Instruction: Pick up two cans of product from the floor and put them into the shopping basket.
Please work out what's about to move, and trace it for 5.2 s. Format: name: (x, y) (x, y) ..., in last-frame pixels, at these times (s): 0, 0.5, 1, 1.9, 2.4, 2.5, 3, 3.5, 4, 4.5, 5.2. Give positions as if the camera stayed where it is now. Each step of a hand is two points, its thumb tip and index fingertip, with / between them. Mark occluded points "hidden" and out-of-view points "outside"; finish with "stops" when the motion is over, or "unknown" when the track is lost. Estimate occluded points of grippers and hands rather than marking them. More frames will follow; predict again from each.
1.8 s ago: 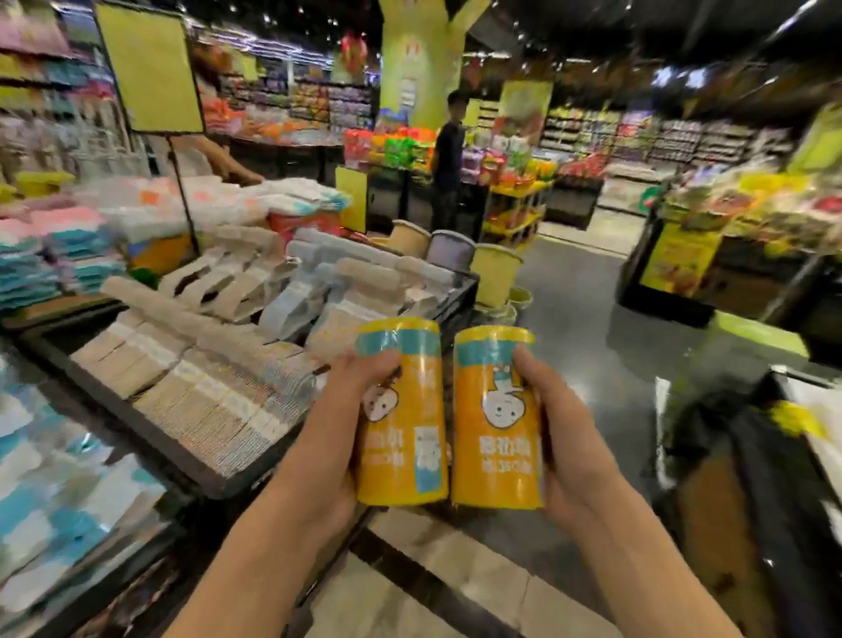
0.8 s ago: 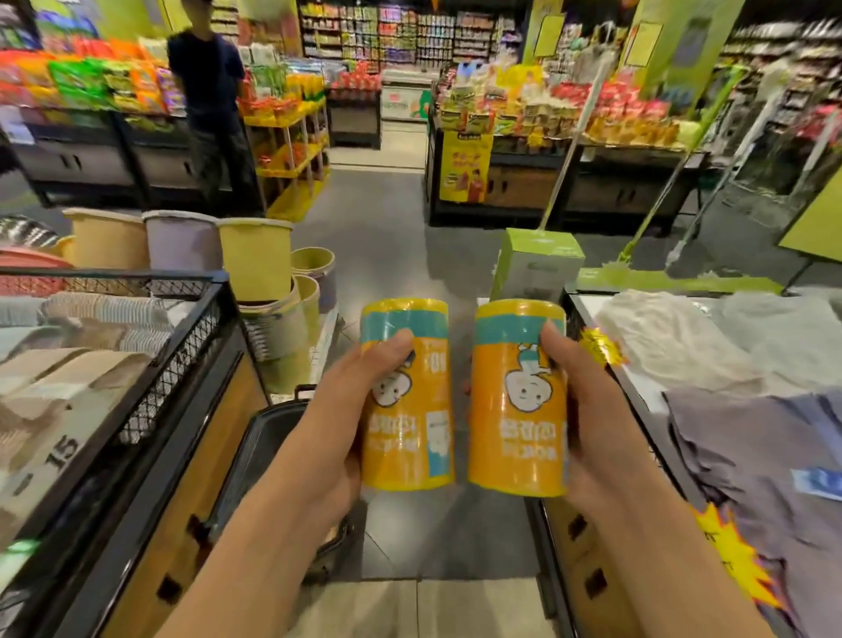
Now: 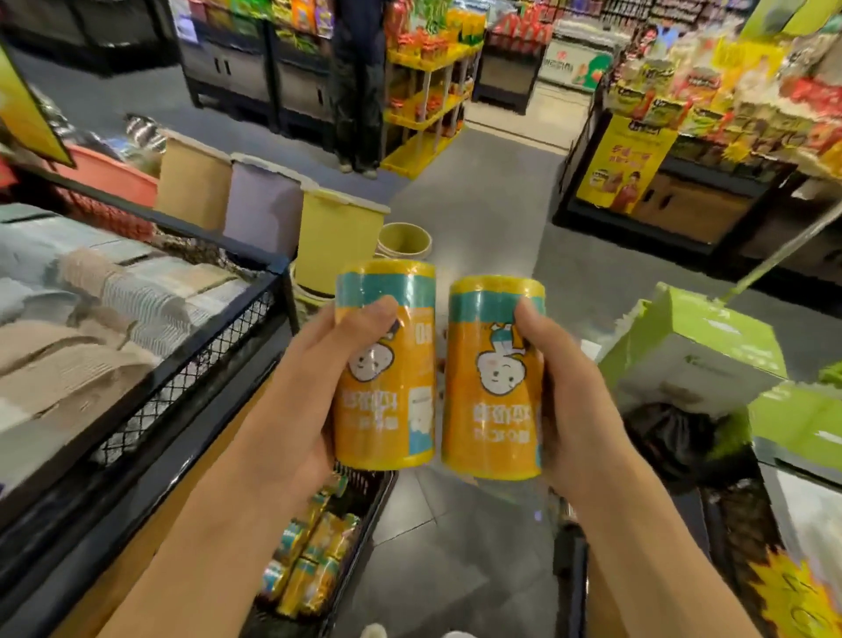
orange and teal can with yellow ends: (384, 366) (238, 329) (231, 436) (291, 576) (292, 582) (292, 582) (286, 583) (287, 583) (287, 583) hidden hidden
orange and teal can with yellow ends: (493, 378) (318, 283) (290, 374) (331, 516) (329, 521) (328, 521) (314, 535) (308, 540) (293, 531) hidden hidden
left hand: (391, 302)/(414, 310) (225, 299)/(216, 309) (214, 425)/(206, 431) (311, 575)/(287, 558) (302, 600)/(286, 580) (303, 601)/(287, 577) (289, 601)/(274, 582) (289, 584)/(270, 573) (225, 595)/(206, 607) unknown
right hand: (520, 315)/(454, 327) (306, 255)/(289, 283) (268, 369)/(263, 385) (338, 531)/(309, 524) (337, 536)/(307, 528) (336, 536)/(306, 528) (324, 551)/(292, 551) (312, 553)/(298, 548) (239, 564)/(229, 564) outside unknown

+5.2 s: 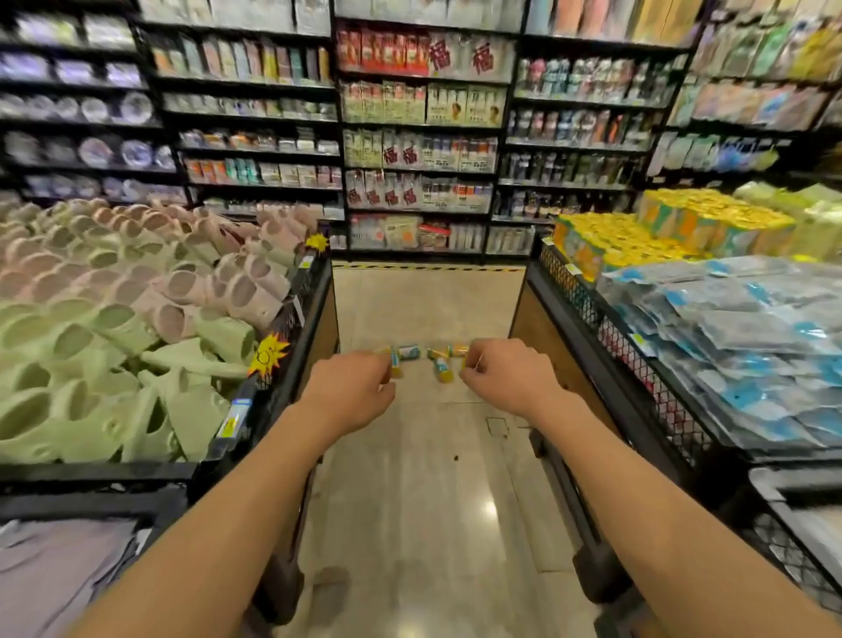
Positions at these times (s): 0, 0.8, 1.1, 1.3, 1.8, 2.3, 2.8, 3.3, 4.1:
orange and teal can with yellow ends: (384, 355) (384, 355) (384, 355) (384, 355) (384, 355) (384, 355) (384, 355) (386, 354) (387, 325)
teal, white and orange can with yellow ends: (409, 353) (409, 353) (409, 353) (409, 353) (409, 353) (409, 353) (409, 353) (406, 353) (407, 326)
left hand: (394, 380)/(384, 378) (379, 238)/(372, 241) (381, 225)/(376, 227) (386, 220)/(381, 222) (394, 206)/(390, 207) (396, 224)/(395, 221) (393, 302)/(392, 295) (388, 356)/(387, 344) (389, 329)/(386, 320)
right hand: (463, 366)/(468, 366) (416, 237)/(421, 240) (419, 222)/(423, 225) (418, 219)/(422, 221) (423, 209)/(426, 211) (419, 221)/(420, 220) (410, 301)/(408, 297) (405, 354)/(400, 345) (405, 329)/(406, 318)

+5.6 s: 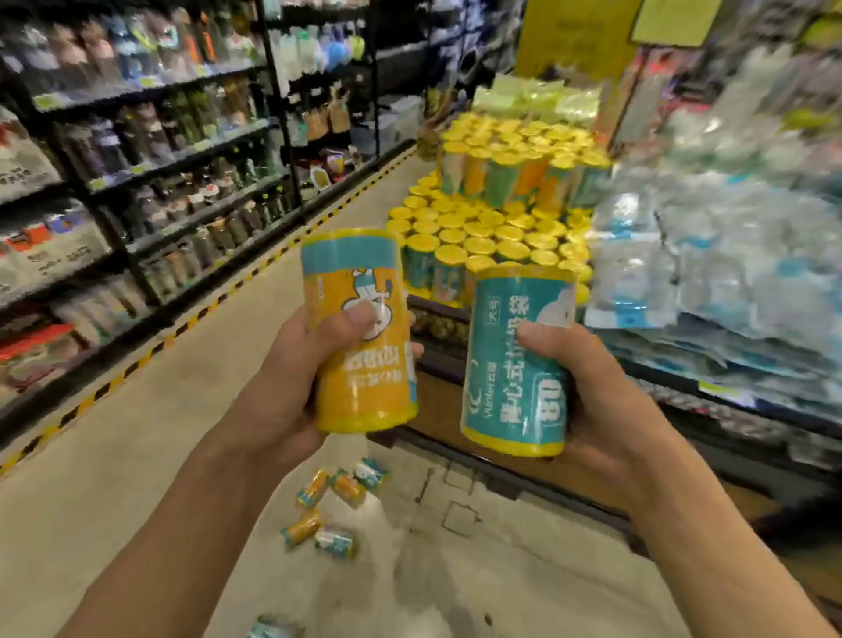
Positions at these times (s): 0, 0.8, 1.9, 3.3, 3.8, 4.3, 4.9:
orange and teal can with yellow ends: (360, 330) hidden hidden outside outside outside outside
teal, white and orange can with yellow ends: (518, 360) hidden hidden outside outside outside outside

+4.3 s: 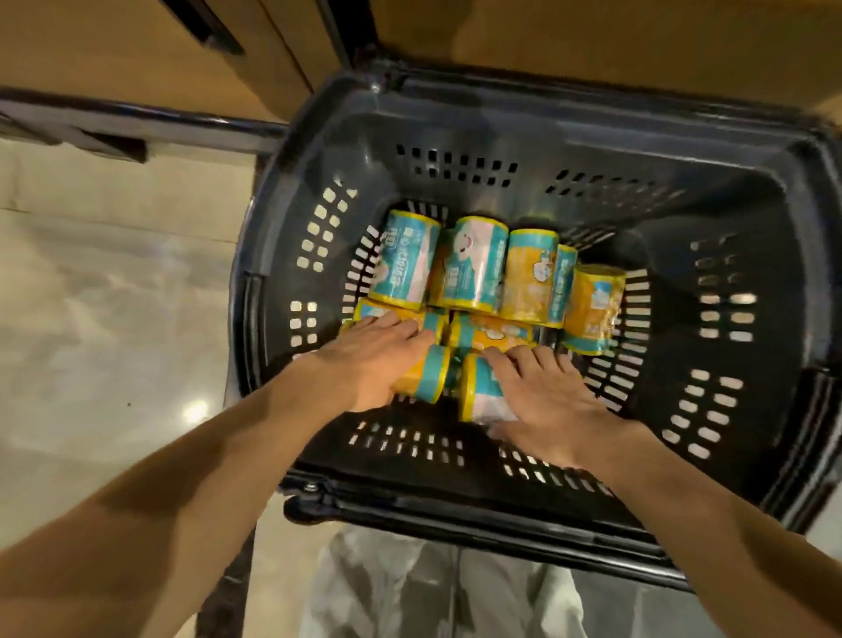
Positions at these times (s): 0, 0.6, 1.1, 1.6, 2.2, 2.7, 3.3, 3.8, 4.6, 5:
left hand: (390, 391)/(433, 333) (411, 392)/(435, 335) (395, 387)/(423, 344) (394, 374)/(399, 323) unknown
right hand: (479, 424)/(483, 340) (467, 414)/(473, 343) (464, 411)/(469, 342) (472, 394)/(481, 339) unknown

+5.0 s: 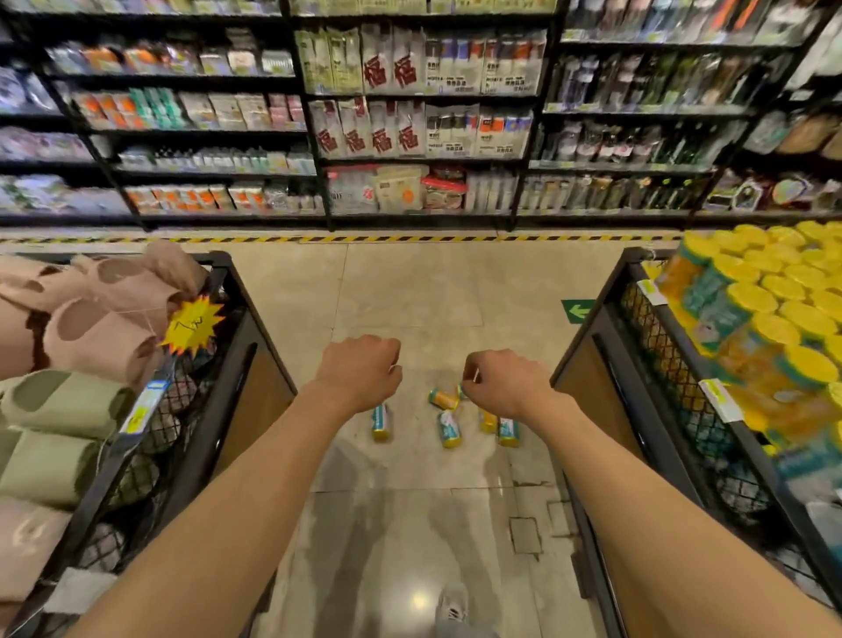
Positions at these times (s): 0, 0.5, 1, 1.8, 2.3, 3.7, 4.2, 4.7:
teal, white and orange can with yellow ends: (380, 421) (380, 421) (380, 421) (382, 416) (385, 414) (648, 261) outside hidden
teal, white and orange can with yellow ends: (449, 429) (449, 429) (449, 429) (450, 427) (449, 421) (694, 358) hidden hidden
left hand: (399, 360)/(388, 358) (405, 299)/(397, 300) (396, 309)/(390, 309) (394, 412)/(375, 412) (397, 409)/(381, 407) (623, 298)/(679, 249) outside unknown
right hand: (465, 381)/(468, 379) (456, 317)/(457, 316) (442, 314)/(448, 317) (439, 418)/(455, 420) (434, 412)/(450, 416) (646, 355)/(751, 335) unknown

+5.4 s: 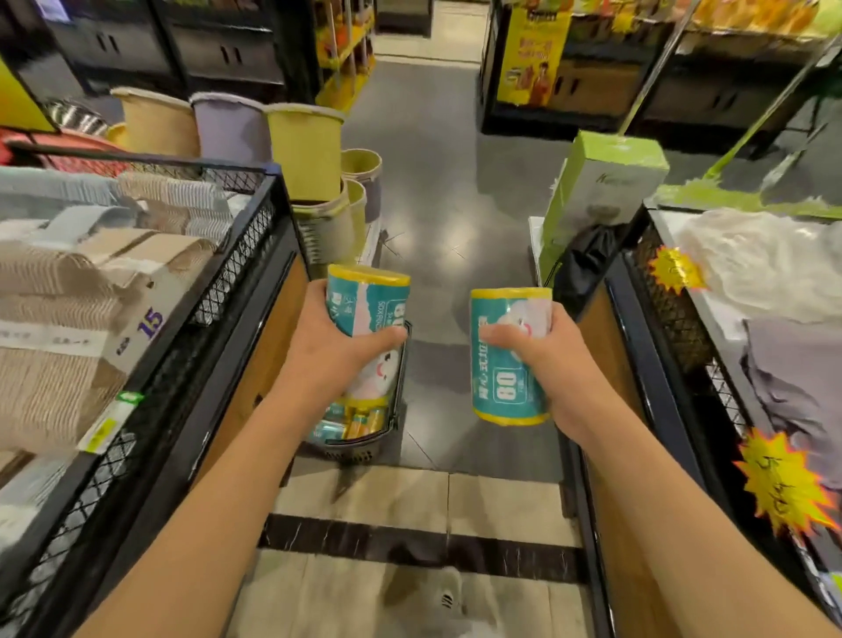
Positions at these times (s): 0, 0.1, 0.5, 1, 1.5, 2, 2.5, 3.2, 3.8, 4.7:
teal, white and orange can with yellow ends: (366, 335) (379, 295) (332, 216) (266, 233) (294, 316) (341, 407) (354, 422) (353, 418) (353, 418) hidden
teal, white and orange can with yellow ends: (510, 355) (516, 318) (437, 229) (334, 215) (320, 284) (352, 372) (358, 391) (357, 385) (357, 385) hidden
left hand: (404, 334)/(358, 289) (412, 293)/(370, 256) (355, 212)/(315, 195) (282, 225)/(244, 227) (311, 303)/(272, 316) (356, 405)/(327, 398) (367, 420)/(339, 412) (343, 403)/(318, 406) (383, 429)/(355, 471) unknown
right hand: (478, 336)/(506, 313) (486, 295)/(509, 279) (408, 214)/(424, 204) (313, 214)/(315, 203) (317, 293)/(302, 285) (361, 377)/(334, 376) (367, 400)/(341, 400) (342, 386)/(327, 391) (346, 389)/(323, 404) unknown

